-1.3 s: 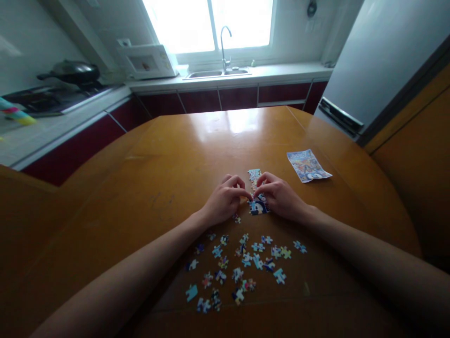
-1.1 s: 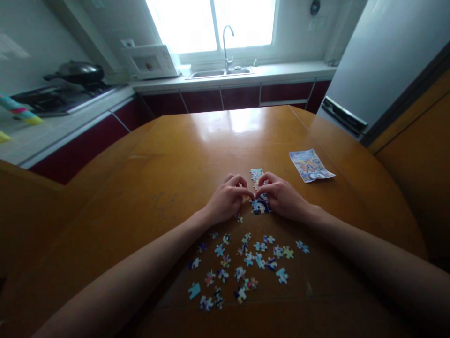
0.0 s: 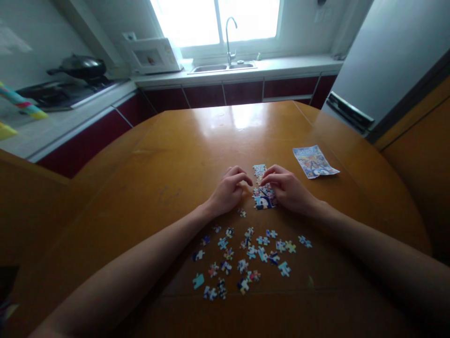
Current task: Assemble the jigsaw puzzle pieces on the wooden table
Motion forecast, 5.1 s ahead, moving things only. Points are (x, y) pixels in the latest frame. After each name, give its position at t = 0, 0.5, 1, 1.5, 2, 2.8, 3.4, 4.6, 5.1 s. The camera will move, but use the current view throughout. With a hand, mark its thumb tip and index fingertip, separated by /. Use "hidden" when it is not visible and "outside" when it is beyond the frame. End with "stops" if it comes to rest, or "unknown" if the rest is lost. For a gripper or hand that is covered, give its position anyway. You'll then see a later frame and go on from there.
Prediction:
dark multicolored jigsaw piece: (222, 288) (222, 288) (223, 296) (241, 235) (255, 188) stops
left hand: (237, 188)/(252, 188) (237, 184)/(250, 184) (237, 185)/(250, 185) (237, 184)/(250, 185) (250, 184)/(253, 186) (256, 192)/(254, 186) (255, 191)/(257, 184) stops
right hand: (271, 185)/(261, 189) (229, 280)/(230, 278) (225, 290)/(219, 285) (232, 258)/(235, 258) (260, 190)/(263, 191) (258, 188)/(261, 182) (259, 186)/(263, 186) (267, 185)/(264, 186) (266, 187)/(263, 190)

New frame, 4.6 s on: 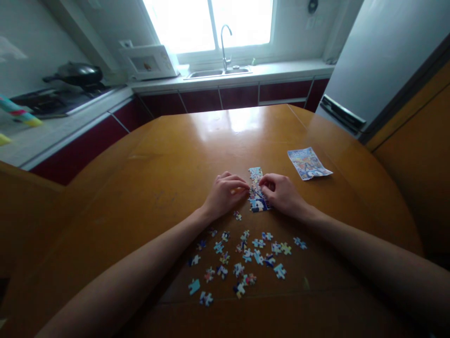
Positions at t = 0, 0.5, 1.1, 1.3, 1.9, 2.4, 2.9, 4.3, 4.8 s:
pale mottled jigsaw piece: (224, 257) (224, 257) (224, 257) (224, 257) (224, 257) (224, 257) (224, 257) (238, 212) (250, 186)
left hand: (250, 191)/(251, 191) (250, 190)/(252, 193) (237, 188)/(250, 193) (238, 188)/(250, 193) (238, 189)/(252, 193) (238, 190)/(252, 194) (237, 191)/(252, 193) (236, 182)/(246, 182) (250, 192)/(249, 185)
right hand: (263, 188)/(259, 189) (262, 189)/(259, 193) (260, 189)/(254, 191) (260, 190)/(253, 193) (262, 190)/(252, 192) (261, 190)/(252, 192) (261, 189)/(256, 190) (242, 220)/(238, 215) (251, 189)/(253, 185)

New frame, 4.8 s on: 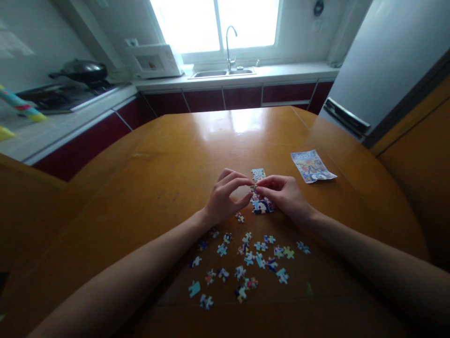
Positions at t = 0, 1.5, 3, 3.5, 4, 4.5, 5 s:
left hand: (253, 194)/(253, 187) (246, 188)/(248, 185) (247, 191)/(251, 188) (250, 192)/(251, 188) (252, 194)/(253, 192) (253, 193)/(253, 194) (253, 195)/(254, 197)
right hand: (255, 190)/(256, 186) (267, 178)/(256, 170) (271, 178)/(261, 180) (270, 185)/(257, 189) (265, 188)/(253, 193) (262, 188)/(253, 192) (266, 189)/(254, 194)

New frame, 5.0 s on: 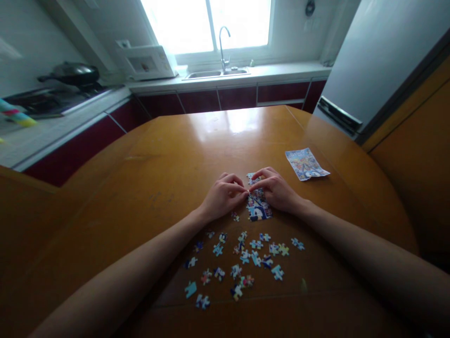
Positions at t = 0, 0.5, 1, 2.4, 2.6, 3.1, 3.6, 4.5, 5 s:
red and green jigsaw piece: (247, 281) (247, 281) (247, 281) (246, 281) (245, 282) (256, 264) (256, 187) (249, 189) (247, 188)
left hand: (248, 194)/(249, 196) (248, 194)/(249, 196) (237, 189)/(247, 192) (237, 191)/(249, 194) (235, 187)/(244, 191) (234, 185)/(243, 188) (245, 188)/(247, 183) (242, 190)/(249, 192) (243, 189)/(248, 192)
right hand: (261, 188)/(249, 193) (260, 188)/(249, 194) (259, 188)/(250, 194) (248, 282)/(257, 274) (249, 287)/(255, 277) (251, 270)/(254, 269) (258, 190)/(261, 189) (256, 189)/(250, 192) (253, 190)/(247, 190)

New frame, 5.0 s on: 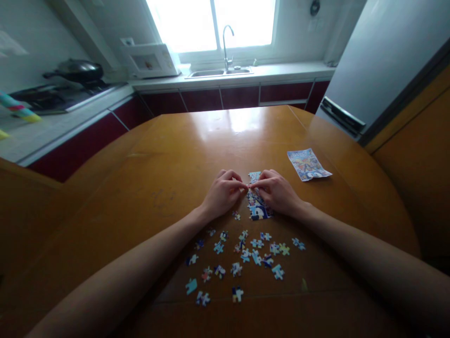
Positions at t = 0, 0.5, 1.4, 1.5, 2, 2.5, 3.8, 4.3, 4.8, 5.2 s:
left hand: (245, 188)/(249, 191) (244, 188)/(248, 190) (240, 188)/(245, 189) (239, 188)/(246, 189) (236, 189)/(250, 191) (239, 187)/(250, 190) (234, 190)/(244, 189) stops
right hand: (255, 189)/(248, 189) (256, 188)/(249, 190) (261, 183)/(252, 187) (261, 183)/(252, 187) (259, 186)/(251, 191) (261, 186)/(251, 191) (267, 179)/(258, 182) (264, 180)/(255, 183) (261, 185)/(251, 189) (263, 182)/(253, 185)

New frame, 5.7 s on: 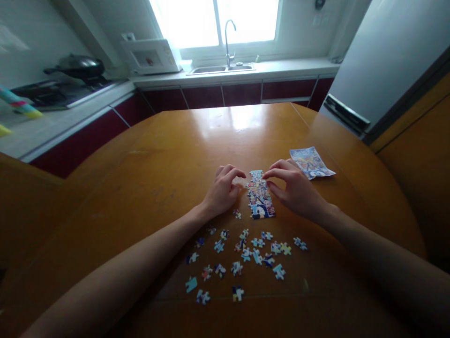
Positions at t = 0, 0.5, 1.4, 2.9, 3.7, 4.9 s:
light blue jigsaw piece: (219, 246) (219, 246) (219, 246) (222, 250) (251, 183) (251, 188)
left hand: (233, 185)/(245, 180) (232, 185)/(244, 179) (233, 184)/(244, 179) (234, 182)/(244, 178) (243, 185)/(249, 183) (242, 185)/(252, 190)
right hand: (268, 183)/(262, 183) (270, 182)/(266, 184) (269, 189)/(265, 191) (225, 252)/(224, 251) (258, 184)/(256, 182) (268, 180)/(255, 181)

